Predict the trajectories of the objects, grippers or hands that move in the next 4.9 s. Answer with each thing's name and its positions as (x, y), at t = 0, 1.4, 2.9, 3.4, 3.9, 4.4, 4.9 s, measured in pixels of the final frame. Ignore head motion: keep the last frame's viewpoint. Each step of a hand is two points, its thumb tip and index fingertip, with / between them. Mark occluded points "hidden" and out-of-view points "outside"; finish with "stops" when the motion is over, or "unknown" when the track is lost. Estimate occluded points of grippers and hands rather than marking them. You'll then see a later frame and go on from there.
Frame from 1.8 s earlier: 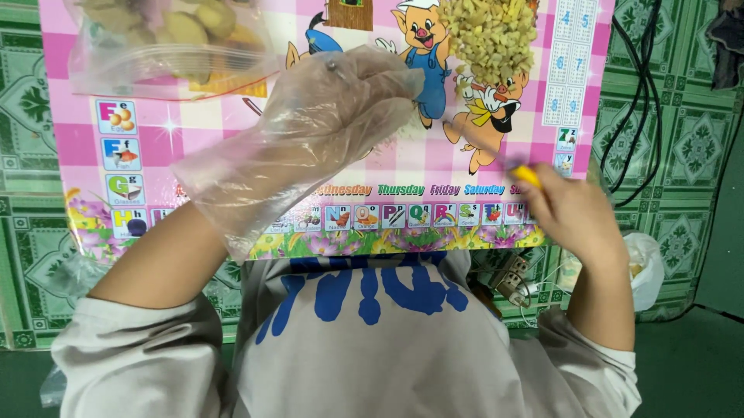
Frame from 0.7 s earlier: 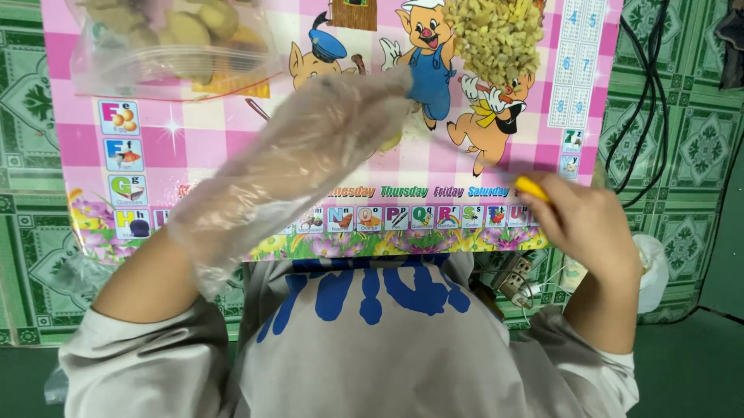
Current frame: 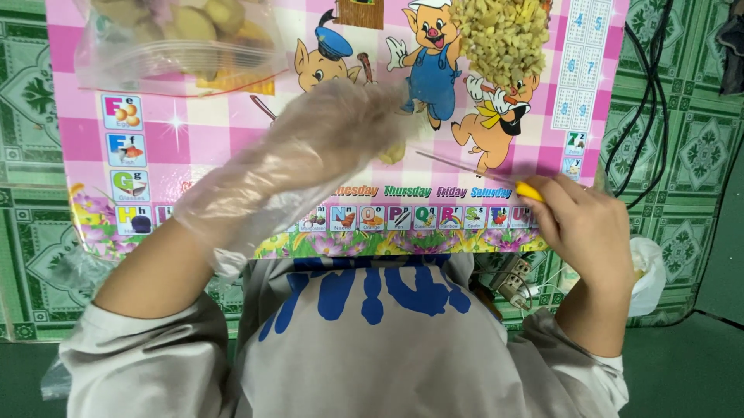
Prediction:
yellow-handled knife: (500, 181) (490, 193) (480, 175) (492, 194) (599, 172) (579, 168) (589, 150)
peeled ginger piece: (392, 151) (414, 152) (410, 150) (417, 156) (402, 169) (385, 192) (379, 177)
left hand: (411, 126)/(427, 106) (416, 161)/(433, 125) (412, 192)/(419, 93) (418, 173)/(413, 144) (413, 183)/(407, 156) (412, 204)/(365, 193) (401, 188)/(369, 168)
right hand: (529, 193)/(538, 181) (511, 212)/(512, 193) (497, 187)/(516, 177) (501, 197)/(510, 186) (562, 169)/(568, 165) (547, 173)/(550, 163) (556, 175)/(588, 145)

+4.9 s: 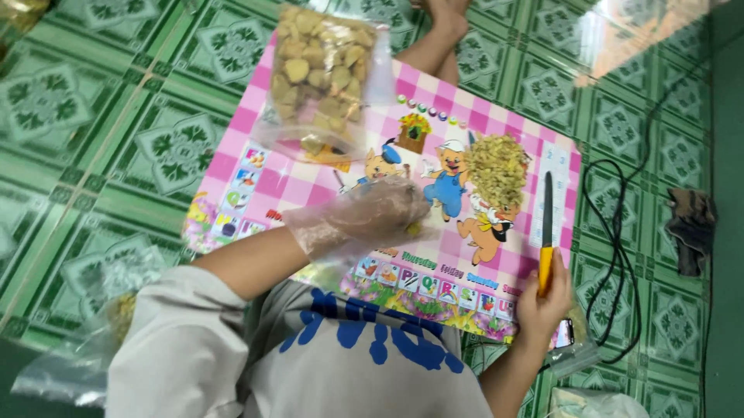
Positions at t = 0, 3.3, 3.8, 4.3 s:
yellow-handled knife: (546, 238) (492, 233) stops
peeled ginger piece: (413, 229) (468, 140) (440, 147) (447, 180)
left hand: (427, 235)/(407, 221) (479, 149)/(481, 123) (450, 155)/(453, 128) (464, 193)/(477, 181)

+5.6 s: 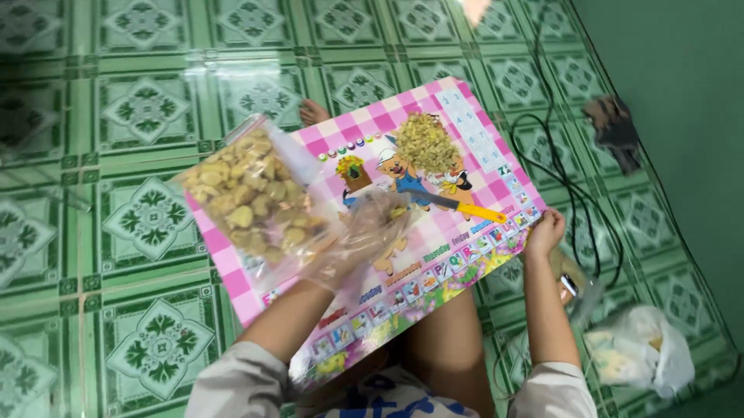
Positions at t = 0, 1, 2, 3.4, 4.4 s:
pink cartoon lap table: (372, 215) (375, 211) (366, 206) (367, 205) (371, 188)
left hand: (411, 213)/(411, 200) (397, 221)/(386, 217) (404, 216)/(401, 203) (397, 218)/(404, 207) (316, 297)/(312, 297)
right hand: (547, 209)/(549, 207) (540, 205)/(548, 210) (532, 196)/(539, 192) (532, 180)/(527, 197) (532, 201)/(529, 215)

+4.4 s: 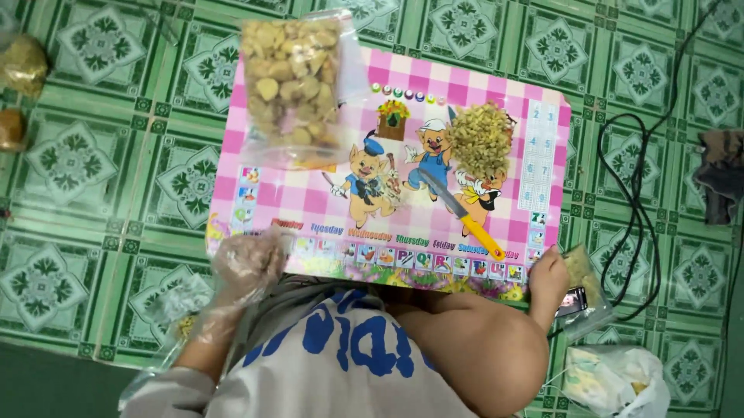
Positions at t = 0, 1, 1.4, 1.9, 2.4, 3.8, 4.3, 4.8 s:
yellow-handled knife: (460, 214) (460, 224) (470, 198) (455, 190) (473, 186) stops
peeled ginger piece: hidden hidden (410, 186) (427, 188) stops
black smartphone: (570, 302) (570, 302) (570, 302) (570, 302) (570, 302) (557, 284) (561, 301) (572, 267)
left hand: (277, 247)/(273, 245) (419, 204)/(409, 196) (418, 167)/(416, 168) (424, 177)/(430, 174) (436, 176)/(439, 177) stops
right hand: (552, 249)/(543, 260) (486, 266)/(497, 248) (504, 224)/(509, 218) (497, 209)/(504, 210) (612, 340)/(603, 339) (545, 295)/(584, 308) (552, 308)/(579, 323) (537, 289)/(583, 307)

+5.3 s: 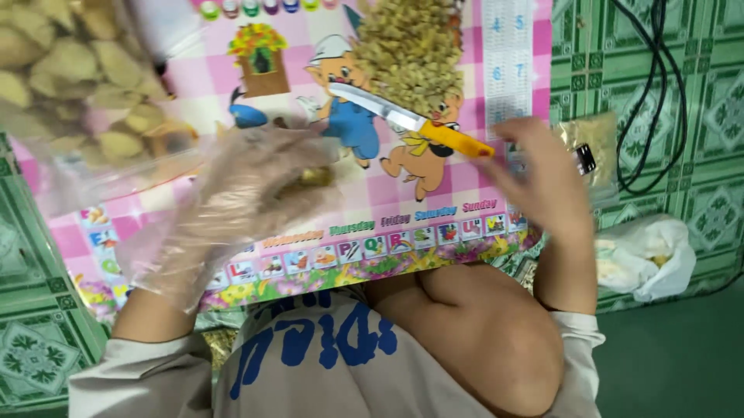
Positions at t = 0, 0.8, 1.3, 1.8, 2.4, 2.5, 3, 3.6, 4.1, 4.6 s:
yellow-handled knife: (413, 122) (401, 121) (423, 178) (439, 177) (410, 194) (429, 177) (419, 175) (408, 173) (407, 169) (401, 173)
peeled ginger piece: (316, 176) (310, 161) (300, 158) (295, 151) (309, 165) (313, 144) (315, 140) (320, 145) stops
left hand: (339, 192)/(340, 153) (324, 176)/(303, 161) (314, 205)/(279, 180) (307, 196)/(291, 111) (311, 204)/(287, 167) (314, 200)/(290, 162) (327, 198)/(300, 115) (326, 201)/(302, 110) (327, 199)/(304, 110) (330, 189)/(297, 107)
right hand: (491, 162)/(504, 129) (430, 147)/(432, 125) (446, 192)/(446, 181) (460, 185)/(470, 180) (437, 201)/(442, 186) (453, 186)/(465, 177) (439, 192)/(444, 179) (430, 181)/(438, 171) (427, 177)/(435, 163) (420, 185)/(427, 160)

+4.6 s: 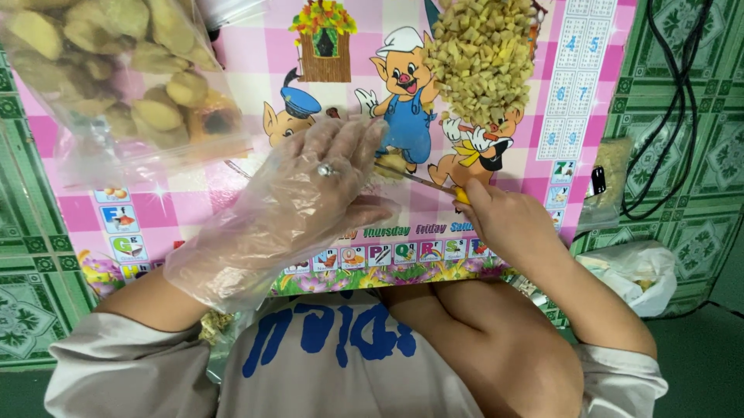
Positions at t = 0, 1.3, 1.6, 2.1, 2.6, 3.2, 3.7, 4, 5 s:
yellow-handled knife: (443, 189) (453, 189) (439, 183) (449, 188) (448, 189) (474, 206) (465, 190) (463, 185) (448, 192)
peeled ginger piece: (391, 165) (413, 163) (410, 165) (411, 168) (410, 166) (409, 170) (411, 175) (432, 174) hidden
left hand: (393, 208)/(376, 118) (406, 180)/(412, 145) (403, 177)/(414, 141) (416, 181)/(421, 151) (419, 178)/(428, 143) (414, 182)/(429, 139) (422, 184)/(446, 138) (442, 178)/(466, 139) (436, 167)/(464, 143)
right hand: (462, 204)/(473, 180) (467, 207)/(471, 164) (452, 196)/(462, 165) (460, 206)/(471, 174) (459, 209)/(471, 191) (488, 223)/(505, 219) (488, 202)/(502, 190) (483, 199)/(500, 188) (463, 210)/(472, 197)

